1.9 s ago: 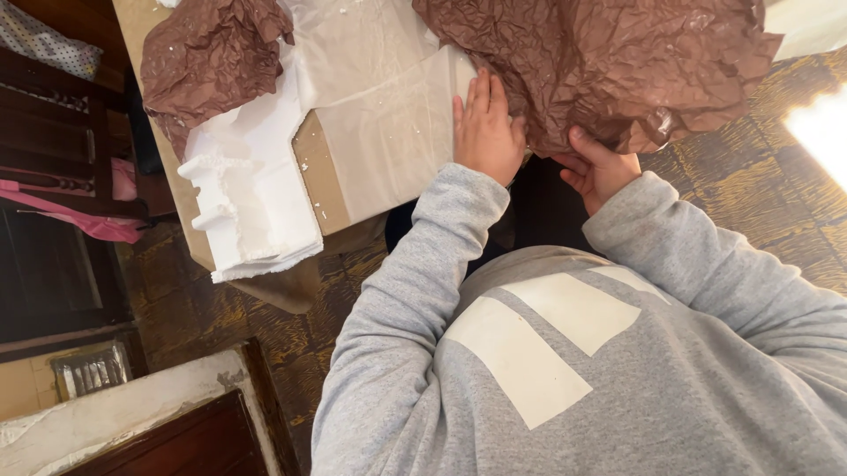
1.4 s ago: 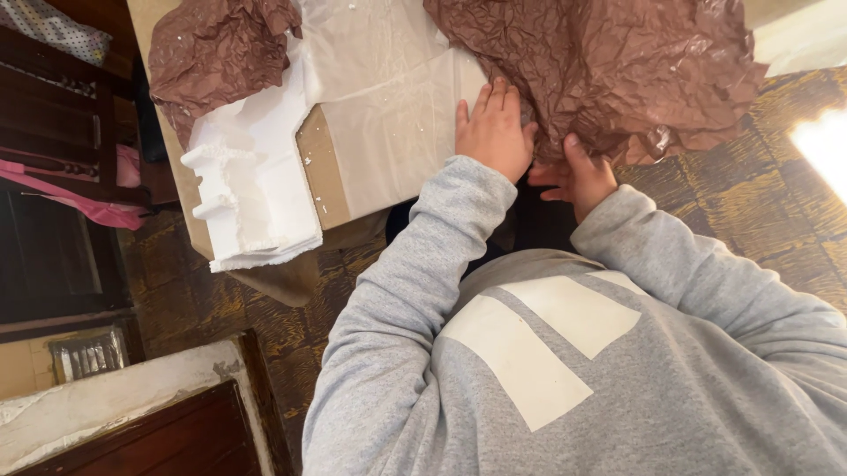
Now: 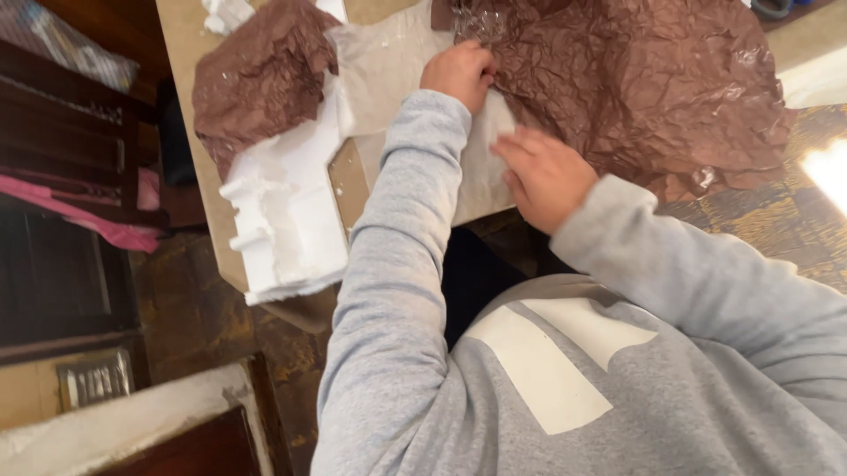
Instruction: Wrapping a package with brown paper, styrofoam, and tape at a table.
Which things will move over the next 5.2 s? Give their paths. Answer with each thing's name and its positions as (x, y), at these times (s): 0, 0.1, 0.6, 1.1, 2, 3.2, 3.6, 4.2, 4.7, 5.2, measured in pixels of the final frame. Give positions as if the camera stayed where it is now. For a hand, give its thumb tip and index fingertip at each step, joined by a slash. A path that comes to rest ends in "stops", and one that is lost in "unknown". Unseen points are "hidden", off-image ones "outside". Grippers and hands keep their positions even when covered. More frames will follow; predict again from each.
large crumpled brown paper sheet: (615, 66) (606, 66) (576, 65) (581, 56) (644, 1) stops
tape roll with red and white core: hidden hidden hidden hidden outside (762, 75) (735, 125) (663, 125) (634, 123) (659, 193)
left hand: (489, 77)/(490, 75) (488, 79)/(489, 75) (475, 68)/(483, 65) (476, 71)/(481, 54) (456, 32)/(458, 21) (711, 161)/(777, 85) (695, 173)/(747, 104) (597, 107)/(636, 122) (597, 115)/(624, 108) (607, 126)/(646, 122)
right hand: (508, 177)/(492, 159) (491, 160)/(487, 124) (490, 103)/(496, 82) (482, 136)/(482, 112) outside (758, 133)/(758, 119) (736, 167)/(702, 159) (686, 213)/(725, 98) (631, 194)/(703, 78) (699, 227)/(698, 137)

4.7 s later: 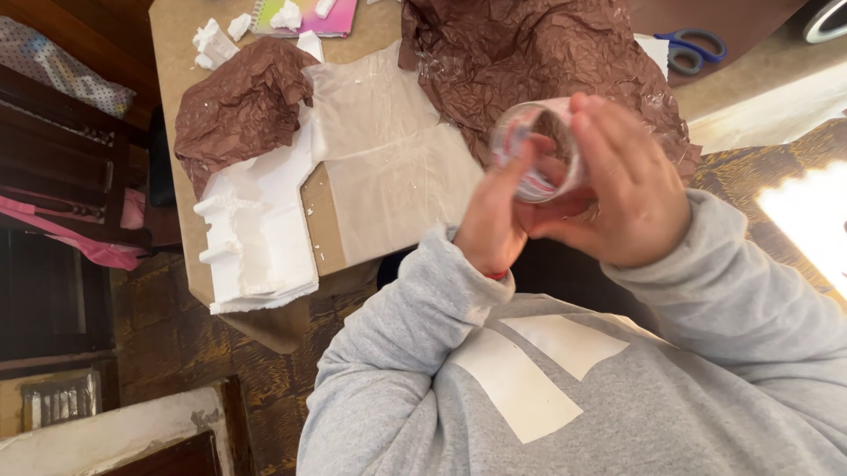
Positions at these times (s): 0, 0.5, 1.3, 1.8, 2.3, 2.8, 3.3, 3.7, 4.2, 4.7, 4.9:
tape roll with red and white core: (536, 152) (552, 212) (596, 244) (599, 235) (617, 225) (600, 243) (670, 181) (679, 167) (738, 112) (792, 110) (832, 84)
left hand: (510, 145)/(540, 141) (507, 153)/(551, 152) (577, 249)/(559, 164) (592, 262)/(569, 179) (605, 256)/(586, 172) (596, 253)/(599, 165) (639, 154)/(652, 109) (661, 128)/(677, 109) (685, 87)/(694, 73) (779, 94)/(779, 7) (795, 91)/(811, 16)
right hand: (531, 212)/(569, 117) (578, 240)/(576, 165) (692, 250)/(609, 223) (699, 220)/(636, 215) (713, 190)/(654, 180) (653, 232)/(639, 210) (747, 126)/(770, 131) (748, 132)/(787, 115) outside outside outside

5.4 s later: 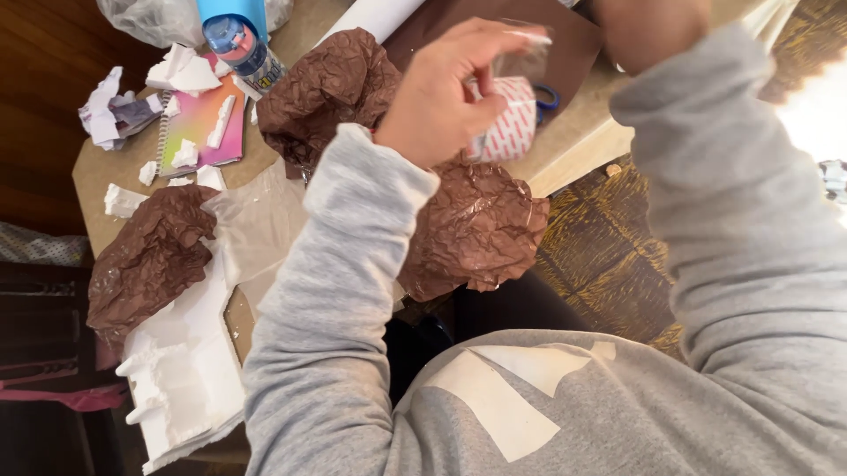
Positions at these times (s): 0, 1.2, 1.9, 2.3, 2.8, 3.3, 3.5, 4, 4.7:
tape roll with red and white core: (504, 119) (469, 45) (474, 44) (473, 32) (476, 44) (478, 85) (477, 77) (489, 43) (489, 43)
blue-handled scissors: (544, 100) (565, 5) (545, 22) (545, 22) (546, 39) (545, 65) (536, 75) (550, 81) (554, 84)
piece of clear tape: hidden hidden hidden hidden hidden outside outside outside (442, 212)
left hand: (494, 102)/(538, 41) (460, 38)/outside (467, 46)/outside (465, 40)/outside (468, 48)/outside (468, 69)/outside (462, 44)/outside (431, 50)/outside (419, 251)/(356, 163)
right hand: outside/(578, 1) (592, 49)/(581, 27) (575, 49)/(568, 31) (577, 52)/(571, 45) (575, 62)/(574, 65) (569, 83)/(569, 93) (555, 92)/(562, 102) (559, 87)/(567, 97) (452, 202)/(443, 159)

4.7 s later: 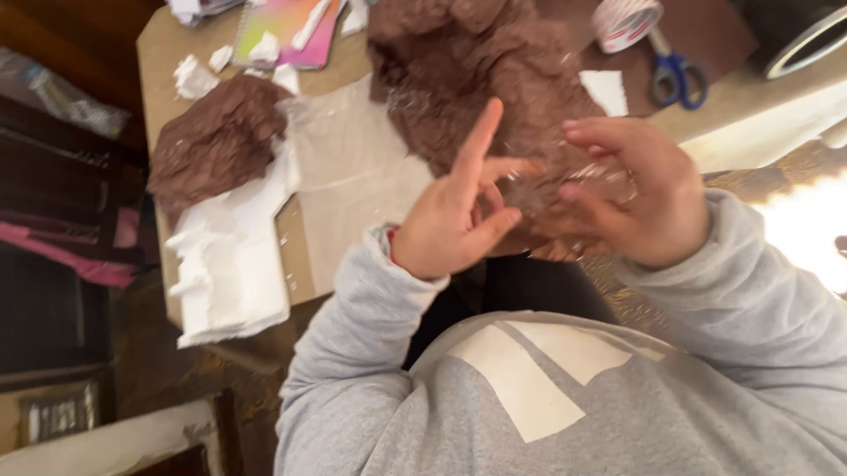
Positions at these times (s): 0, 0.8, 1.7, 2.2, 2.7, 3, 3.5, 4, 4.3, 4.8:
large crumpled brown paper sheet: (483, 79) (483, 79) (483, 79) (483, 79) (519, 134) (517, 150) (533, 163) (526, 160) (505, 158) (483, 156)
piece of clear tape: (556, 182) (435, 296) (397, 256) (367, 175) (355, 54) (355, 48) (372, 63) (363, 74) (365, 74) (375, 61)
left hand: (508, 217)/(483, 106) (396, 318)/(407, 315) (404, 252)/(407, 252) (364, 178)/(374, 174) (345, 59)/(350, 60) (351, 59)/(357, 60) (367, 63)/(371, 66) (348, 71)/(357, 70) (358, 72)/(352, 77) (369, 73)/(373, 73)
right hand: (569, 175)/(580, 126) (453, 246)/(454, 244) (396, 268)/(388, 259) (376, 203)/(346, 184) (410, 54)/(396, 46) (410, 55)/(395, 49) (413, 73)/(407, 71) (401, 80)/(395, 76) (388, 84)/(382, 76) (369, 85)/(365, 80)

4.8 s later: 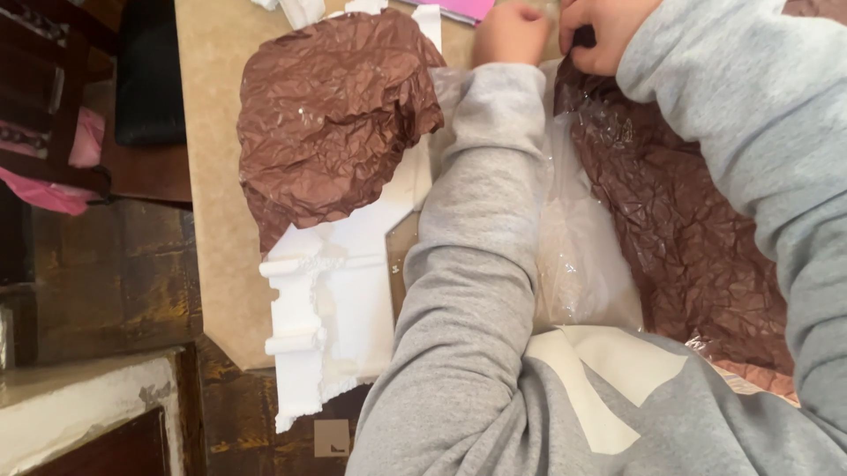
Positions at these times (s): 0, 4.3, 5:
large crumpled brown paper sheet: (682, 192) hidden (723, 169)
left hand: (538, 28)/(536, 27) outside (688, 234)/(725, 144)

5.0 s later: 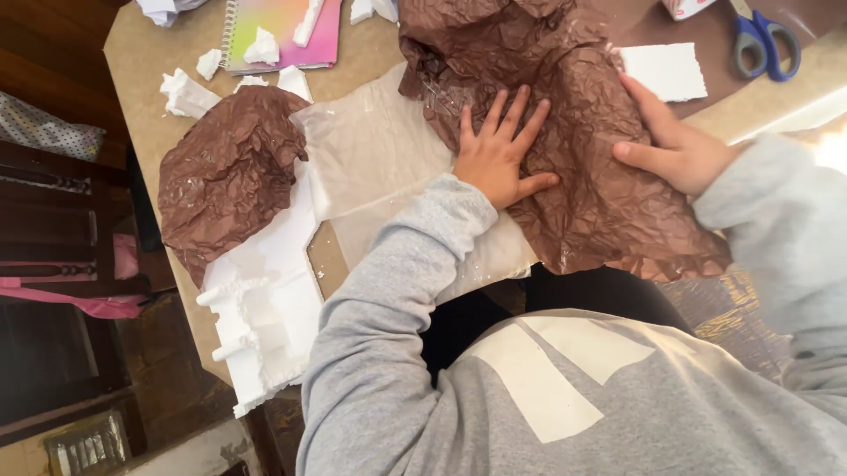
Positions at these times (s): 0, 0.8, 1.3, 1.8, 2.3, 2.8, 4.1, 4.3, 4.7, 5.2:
large crumpled brown paper sheet: (562, 119) (562, 120) (558, 133) (569, 145) (569, 140) (566, 136) (577, 137) (570, 134) stops
left hand: (556, 183)/(545, 100) (553, 176)/(546, 94) (559, 208)/(560, 174) (648, 270)/(637, 268) (652, 279)/(681, 258) (699, 289)/(708, 265) (679, 269)/(678, 254) (679, 257)/(677, 244) (695, 252)/(704, 241) (692, 247)/(691, 236)
right hand: (618, 152)/(619, 78) (667, 249)/(661, 165) (671, 219)/(676, 211) (661, 238)/(681, 231) (645, 245)/(665, 220) (634, 244)/(640, 219) (648, 250)/(660, 243) (655, 231)/(664, 221) (629, 266)/(651, 223) (641, 239)/(651, 213)

